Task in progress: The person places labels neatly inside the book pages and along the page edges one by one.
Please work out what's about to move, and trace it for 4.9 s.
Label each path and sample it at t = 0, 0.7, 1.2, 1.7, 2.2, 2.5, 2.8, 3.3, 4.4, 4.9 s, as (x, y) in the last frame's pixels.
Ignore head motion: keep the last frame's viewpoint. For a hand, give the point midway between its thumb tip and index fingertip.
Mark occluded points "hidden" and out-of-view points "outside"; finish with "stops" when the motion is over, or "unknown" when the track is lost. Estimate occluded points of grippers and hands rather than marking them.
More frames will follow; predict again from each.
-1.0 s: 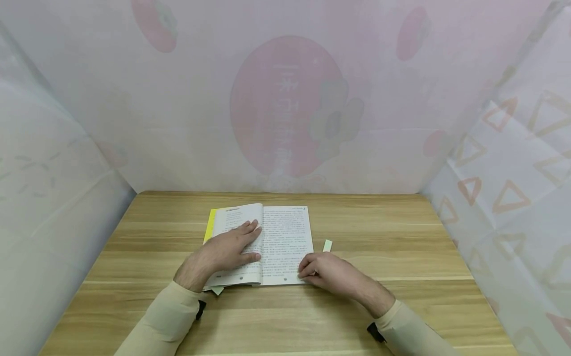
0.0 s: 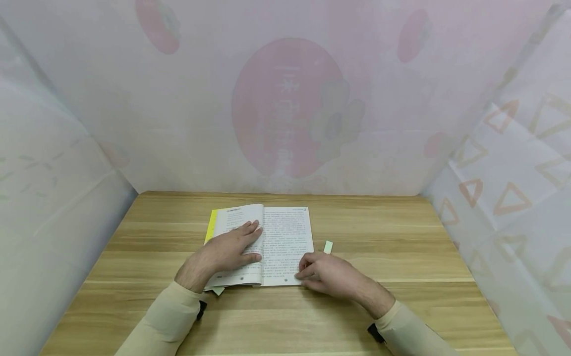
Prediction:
left hand: (255, 242) (258, 249) (263, 264) (266, 272) (269, 276) (268, 274) stops
right hand: (293, 281) (299, 280) (305, 276) (310, 265) (317, 254) (318, 252) (319, 252) (318, 252) (312, 252) (310, 251)

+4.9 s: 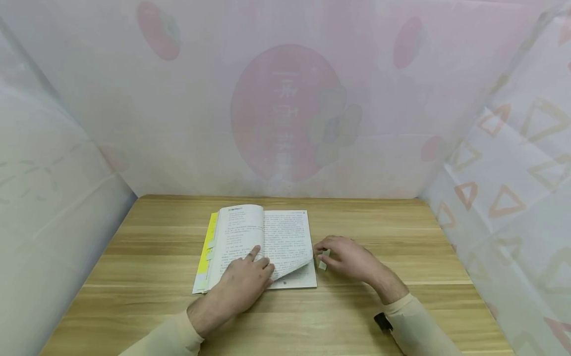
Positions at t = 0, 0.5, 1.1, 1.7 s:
left hand: (264, 274) (264, 273) (266, 272) (274, 263)
right hand: (309, 253) (302, 255) (298, 251) (286, 247)

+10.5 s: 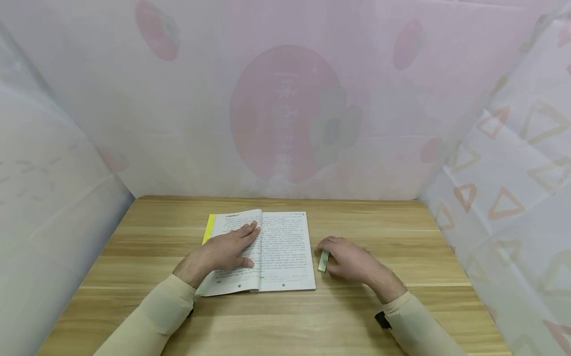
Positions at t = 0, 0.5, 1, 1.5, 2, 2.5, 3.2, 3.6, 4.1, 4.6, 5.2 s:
right hand: (314, 257) (316, 253) (317, 251) (319, 249) (318, 249) (316, 250) (314, 246) (314, 243) (313, 239) (312, 242) (309, 243)

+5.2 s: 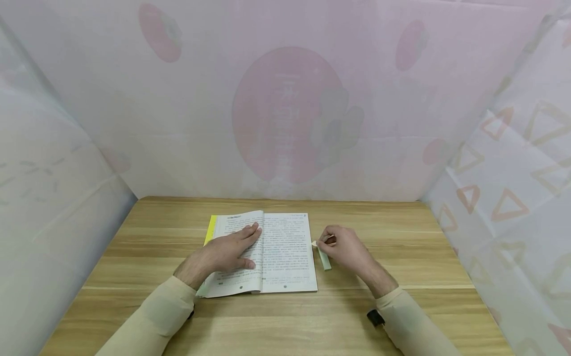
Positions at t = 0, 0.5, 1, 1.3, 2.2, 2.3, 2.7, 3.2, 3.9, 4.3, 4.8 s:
pale green sticky label: (321, 241) (317, 248) (313, 256) (311, 262) (302, 272) stops
right hand: (311, 244) (307, 250) (303, 257) (301, 263) (297, 273) stops

